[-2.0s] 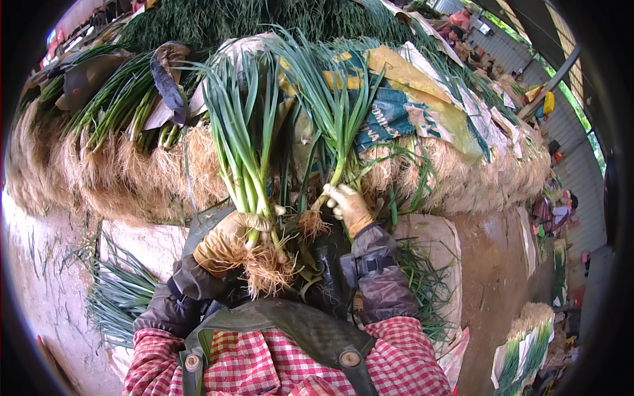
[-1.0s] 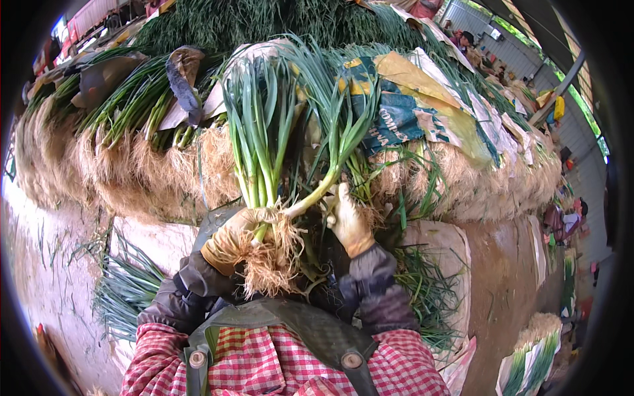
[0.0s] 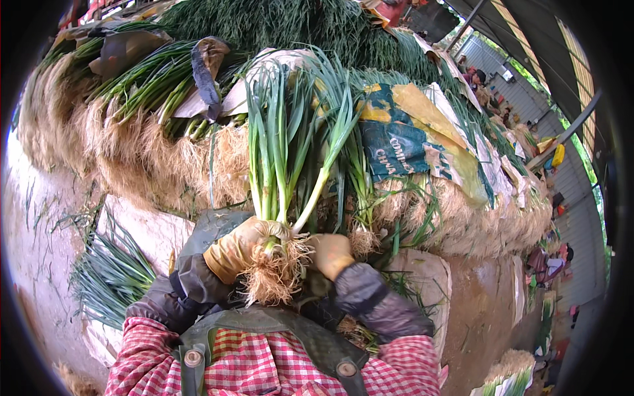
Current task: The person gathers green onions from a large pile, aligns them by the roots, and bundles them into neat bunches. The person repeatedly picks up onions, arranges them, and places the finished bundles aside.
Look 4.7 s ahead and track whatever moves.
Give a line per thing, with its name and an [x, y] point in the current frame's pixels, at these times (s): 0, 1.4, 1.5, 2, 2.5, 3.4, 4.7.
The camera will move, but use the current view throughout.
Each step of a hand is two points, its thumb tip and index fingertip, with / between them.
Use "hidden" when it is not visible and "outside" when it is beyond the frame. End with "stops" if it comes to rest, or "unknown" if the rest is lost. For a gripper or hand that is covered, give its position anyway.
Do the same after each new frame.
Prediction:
single green onion: [326, 170] [301, 169] [308, 170] [319, 174] hidden hidden hidden
single green onion: hidden hidden hidden hidden [360, 191] [354, 191] [332, 176]
right hand: [314, 251]/[315, 245] [297, 223]/[292, 222] [295, 231]/[290, 226] [296, 216]/[297, 213] [362, 209]/[362, 207] [419, 269]/[413, 275] [340, 149]/[342, 154]

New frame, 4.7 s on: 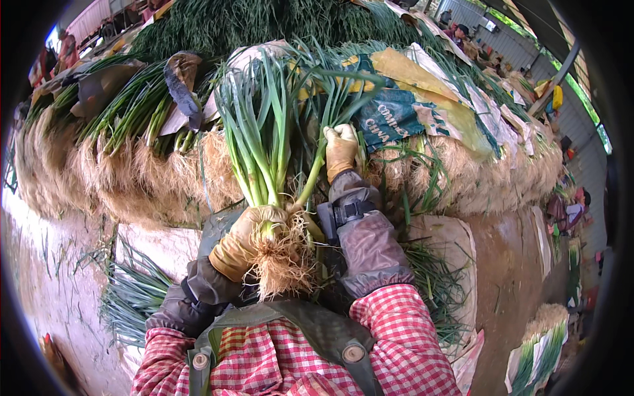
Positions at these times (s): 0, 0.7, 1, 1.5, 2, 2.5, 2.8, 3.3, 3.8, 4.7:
bunch of green onions: [263, 168] [254, 164] [264, 166] [264, 170] [259, 169] [264, 165] [255, 164] [290, 158] [325, 155] [275, 178]
single green onion: [321, 156] [330, 134] [326, 149] [308, 155] [313, 153] hidden hidden hidden hidden hidden
single green onion: hidden hidden hidden [356, 144] [356, 144] [356, 144] [345, 124] hidden hidden [342, 163]
left hand: [279, 218]/[291, 211] [285, 213]/[291, 213] [279, 213]/[287, 207] [285, 217]/[290, 214] [286, 234]/[286, 224] [275, 218]/[288, 216] [260, 217]/[279, 208] [285, 216]/[304, 223] [241, 225]/[240, 203] [317, 214]/[312, 202]
right hand: [327, 128]/[329, 132] [299, 149]/[293, 145] [352, 187]/[347, 190] [298, 220]/[298, 217] [295, 238]/[295, 231] [305, 194]/[304, 179] [347, 148]/[349, 146] [312, 146]/[277, 134] [319, 128]/[311, 128] [343, 193]/[330, 200]

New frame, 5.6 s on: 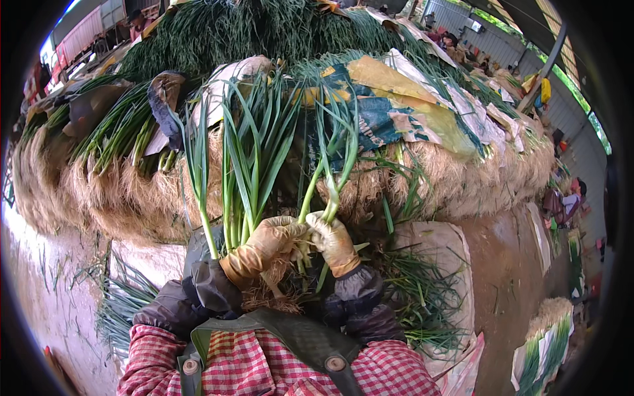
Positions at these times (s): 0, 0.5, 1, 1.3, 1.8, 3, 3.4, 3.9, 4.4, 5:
bunch of green onions: [241, 193] [241, 193] [241, 193] [241, 193] [241, 193] [246, 199] [249, 189] [225, 201] [183, 196] [227, 206]
single green onion: [315, 178] [306, 188] [318, 188] [307, 187] [208, 158] hidden hidden hidden hidden hidden
thin green onion: [339, 183] [419, 253] [405, 261] hidden hidden hidden hidden hidden hidden hidden
left hand: [303, 224]/[308, 228] [290, 223]/[295, 230] [293, 228]/[297, 236] [300, 228]/[305, 224] [203, 198]/[213, 203] [256, 209]/[263, 212] [270, 198]/[279, 199] [224, 276]/[227, 244] [188, 257]/[203, 232] [228, 261]/[240, 253]
right hand: [316, 216]/[308, 220] [417, 271]/[412, 270] [405, 273]/[400, 271] [327, 252]/[332, 234] [346, 231]/[348, 215] [254, 166]/[252, 188] [273, 256]/[280, 223] [258, 201]/[235, 190] [285, 220]/[296, 223] [248, 228]/[245, 228]

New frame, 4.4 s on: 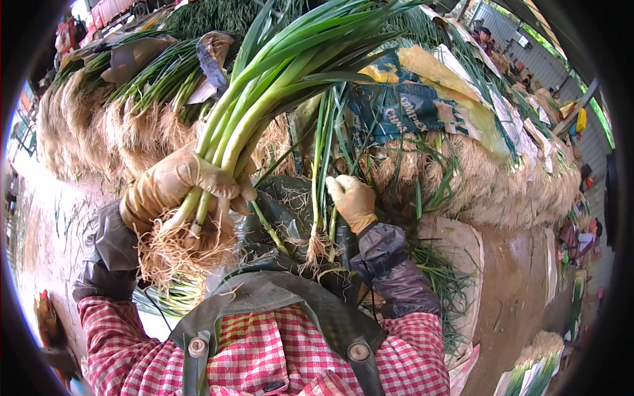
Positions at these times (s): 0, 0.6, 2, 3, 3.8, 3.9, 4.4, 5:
bunch of green onions: [238, 129] [271, 156] [260, 241] [251, 239] stops
left hand: [232, 188]/[249, 169] [263, 209]/[274, 205] [154, 251]/[157, 245] [149, 249]/[158, 238] [150, 249]/[156, 239] [148, 247]/[155, 238] stops
right hand: [323, 182]/[333, 188] [288, 181]/[284, 181] [471, 237]/[463, 225] [390, 200]/[388, 200] [422, 187]/[416, 180] [407, 195]/[401, 183] [436, 207]/[432, 205] [418, 220]/[415, 219]

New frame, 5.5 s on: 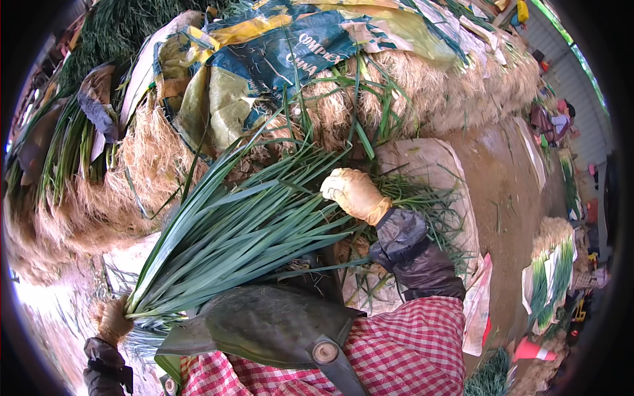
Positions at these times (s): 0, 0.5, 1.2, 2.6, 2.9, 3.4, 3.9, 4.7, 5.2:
bunch of green onions: [213, 247] [216, 247] [213, 247] [212, 248] [213, 248] [211, 253] [167, 177] [179, 215] [173, 220]
left hand: [132, 314]/[132, 305] [136, 314]/[136, 306] [140, 318]/[134, 305] [135, 316]/[134, 308] [135, 316]/[136, 309] [119, 310]/[117, 301] [22, 213]/[16, 190] [39, 237]/[25, 218] [40, 237]/[30, 215]
right hand: [326, 188]/[323, 189] [368, 209]/[358, 200] [389, 191]/[382, 171] [345, 152]/[337, 147] [381, 144]/[373, 145] [362, 192]/[357, 193] [441, 161]/[433, 153] [349, 182]/[335, 190] [369, 192]/[361, 199]

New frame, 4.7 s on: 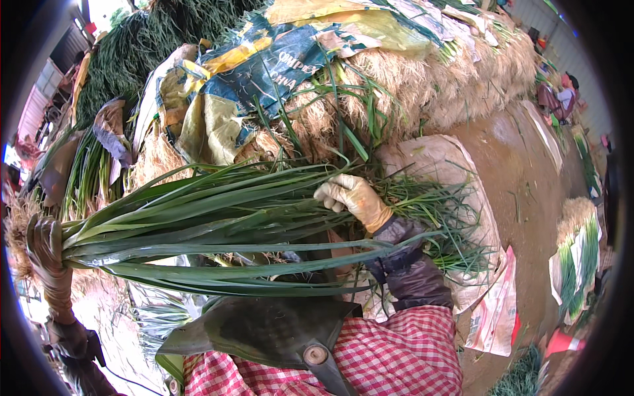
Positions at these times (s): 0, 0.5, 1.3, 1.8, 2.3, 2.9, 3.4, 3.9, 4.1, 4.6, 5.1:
bunch of green onions: [188, 228] [184, 233] [130, 340] [164, 333] [158, 321] stops
torn blue and yellow sack: [272, 67] [272, 67] [272, 67] [272, 67] [272, 67] [276, 68] [275, 68] [421, 147] [447, 231] [434, 243] [434, 243]
left hand: [62, 240]/[50, 222] [63, 242]/[55, 222] [161, 336]/[162, 339] [217, 318]/[218, 320] [210, 328]/[211, 337] [196, 323]/[193, 327] [200, 317]/[196, 322] [196, 313]/[195, 312] [192, 299]/[192, 297] [220, 315]/[223, 309] [211, 300]/[212, 294]
right hand: [333, 182]/[323, 192] [362, 192]/[356, 200] [373, 183]/[374, 193] [347, 166]/[352, 174] [299, 102]/[301, 86] [233, 111]/[235, 109] [354, 54]/[347, 46] [481, 216]/[484, 215] [432, 244]/[433, 243] [388, 277]/[389, 276] [376, 260]/[377, 254]

